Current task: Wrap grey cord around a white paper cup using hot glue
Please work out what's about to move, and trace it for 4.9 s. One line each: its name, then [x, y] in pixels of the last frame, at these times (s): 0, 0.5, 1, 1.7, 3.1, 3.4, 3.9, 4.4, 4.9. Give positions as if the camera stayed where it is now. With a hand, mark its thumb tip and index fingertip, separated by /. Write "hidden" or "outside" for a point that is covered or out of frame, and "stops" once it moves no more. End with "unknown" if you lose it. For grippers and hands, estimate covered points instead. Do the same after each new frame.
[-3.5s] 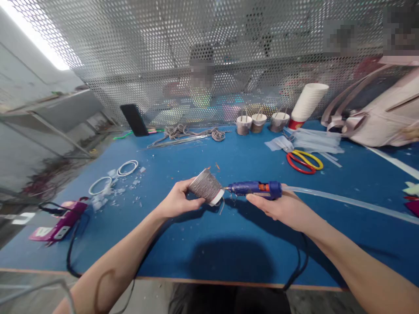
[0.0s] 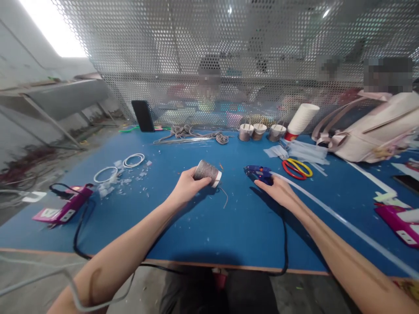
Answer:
white paper cup wrapped in grey cord: [208, 173] [213, 179] [212, 180] [216, 189] stops
left hand: [211, 180]/[211, 178] [216, 186]/[216, 183] [215, 189]/[216, 189] [219, 195]/[222, 193] [224, 201]/[222, 194] stops
right hand: [257, 180]/[259, 180] [235, 193]/[239, 184] [225, 195]/[228, 190] [228, 193]/[226, 197] [231, 195]/[226, 199] [231, 195]/[227, 199] [232, 194]/[229, 198] [233, 192]/[230, 196] [234, 190]/[232, 193]

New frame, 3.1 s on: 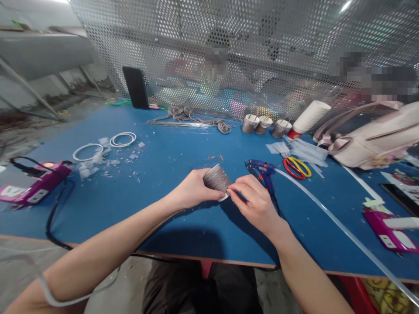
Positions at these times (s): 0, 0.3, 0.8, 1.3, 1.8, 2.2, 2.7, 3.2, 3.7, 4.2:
white paper cup wrapped in grey cord: [217, 181] [218, 180] [217, 178] [217, 179] [218, 178] [218, 178] [219, 178] [220, 179] [218, 178] [222, 171]
left hand: [224, 195]/[221, 187] [225, 194]/[222, 187] [225, 193]/[223, 186] [224, 193]/[222, 186] [224, 193]/[223, 185] [223, 194]/[222, 186] [223, 194]/[222, 185] [225, 196]/[221, 186] [218, 179]/[220, 179] [214, 179]/[218, 167]
right hand: [232, 189]/[227, 193] [233, 190]/[228, 193] [234, 189]/[230, 192] [235, 186]/[231, 190] [236, 184]/[233, 188] [237, 183]/[234, 187] [238, 182]/[236, 186] [238, 182]/[236, 188] [236, 178]/[235, 184] [236, 184]/[233, 176]

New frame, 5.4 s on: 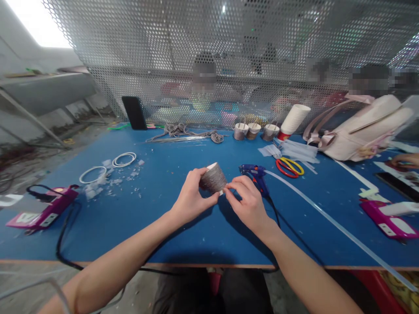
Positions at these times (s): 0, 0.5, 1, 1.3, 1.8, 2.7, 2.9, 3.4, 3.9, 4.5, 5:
white paper cup wrapped in grey cord: [213, 179] [213, 180] [213, 180] [210, 176] [199, 165] [186, 166] [182, 162] [180, 171] [182, 173] [205, 172] [209, 171]
blue hot glue gun: [255, 173] [255, 173] [255, 173] [255, 173] [255, 173] [255, 173] [255, 173] [255, 173] [254, 171] [245, 192] [241, 193]
left hand: [216, 191]/[210, 173] [215, 190]/[210, 175] [216, 192]/[209, 176] [213, 188]/[203, 175] [203, 176]/[191, 164] [194, 177]/[181, 167] [188, 172]/[177, 163] [188, 178]/[176, 170] [188, 181]/[176, 172] [208, 181]/[199, 172] [212, 182]/[203, 172]
right hand: [227, 188]/[225, 191] [227, 188]/[225, 194] [228, 189]/[226, 195] [227, 192]/[224, 196] [236, 233]/[230, 232] [230, 222]/[228, 227] [231, 221]/[230, 226] [241, 218]/[240, 221] [248, 176]/[254, 181] [239, 198]/[242, 205] [235, 196]/[239, 203]

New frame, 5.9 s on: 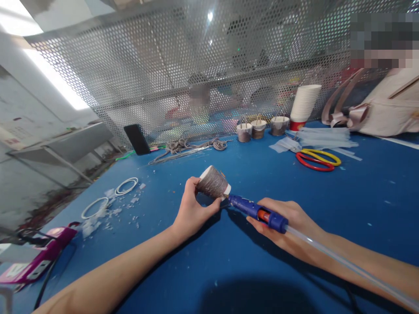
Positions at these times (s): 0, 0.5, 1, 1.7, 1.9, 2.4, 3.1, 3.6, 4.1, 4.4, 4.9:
blue hot glue gun: [257, 211] [259, 211] [256, 215] [263, 206] [264, 207] [271, 198] [274, 198] [275, 195] [275, 192] [278, 181] [264, 180]
right hand: [253, 217]/[255, 222] [254, 219]/[259, 224] [254, 220]/[260, 227] [257, 214]/[264, 223] [257, 213]/[269, 224] [260, 207]/[272, 218] [261, 208]/[278, 223] [261, 206]/[282, 220] [260, 202]/[279, 217] [265, 188]/[273, 206] [263, 188]/[264, 185]

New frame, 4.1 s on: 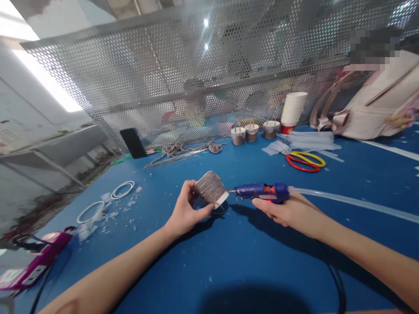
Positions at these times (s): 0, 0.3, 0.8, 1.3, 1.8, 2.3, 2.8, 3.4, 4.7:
white paper cup wrapped in grey cord: [211, 189] [206, 188] [203, 188] [207, 190] [207, 194] [210, 198] [210, 200] [211, 200] [210, 205]
blue hot glue gun: [262, 192] [265, 183] [256, 181] stops
left hand: [214, 205]/[201, 192] [210, 201]/[196, 190] [208, 200]/[196, 190] [211, 207]/[198, 194] [211, 209]/[202, 197] [216, 213]/[207, 199] [215, 213]/[204, 203] [214, 213]/[202, 203] [207, 212]/[199, 210]
right hand: [251, 202]/[269, 216] [255, 189]/[263, 205] [255, 189]/[256, 186] [229, 220]/[233, 201] [222, 215]/[225, 216] [227, 207]/[226, 213] [227, 208]/[227, 214] [230, 206]/[229, 213] [224, 213]/[229, 211]

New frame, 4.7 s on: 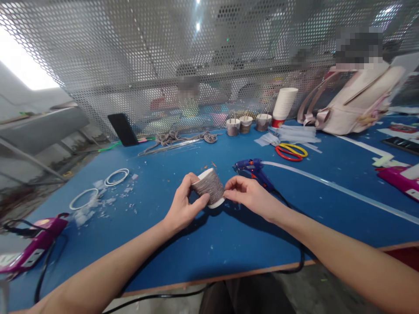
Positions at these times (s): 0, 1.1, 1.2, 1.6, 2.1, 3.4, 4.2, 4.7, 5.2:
white paper cup wrapped in grey cord: [209, 188] [212, 187] [212, 187] [211, 185] [212, 183] [212, 184] [203, 176] [206, 177] [205, 178]
blue hot glue gun: [251, 167] [251, 167] [251, 167] [251, 167] [251, 167] [251, 167] [251, 167] [250, 169] [251, 187]
left hand: [207, 193]/[199, 192] [208, 193]/[209, 189] [212, 198]/[209, 190] [216, 199]/[210, 182] [216, 198]/[214, 182] [220, 198]/[214, 183] [211, 187]/[204, 176] stops
right hand: [223, 195]/[226, 193] [223, 198]/[222, 187] [224, 198]/[223, 190] [225, 197]/[223, 192] [227, 193]/[226, 198] [228, 191]/[228, 197] [262, 263]/[257, 263] [247, 176]/[244, 175] [245, 197]/[254, 203]

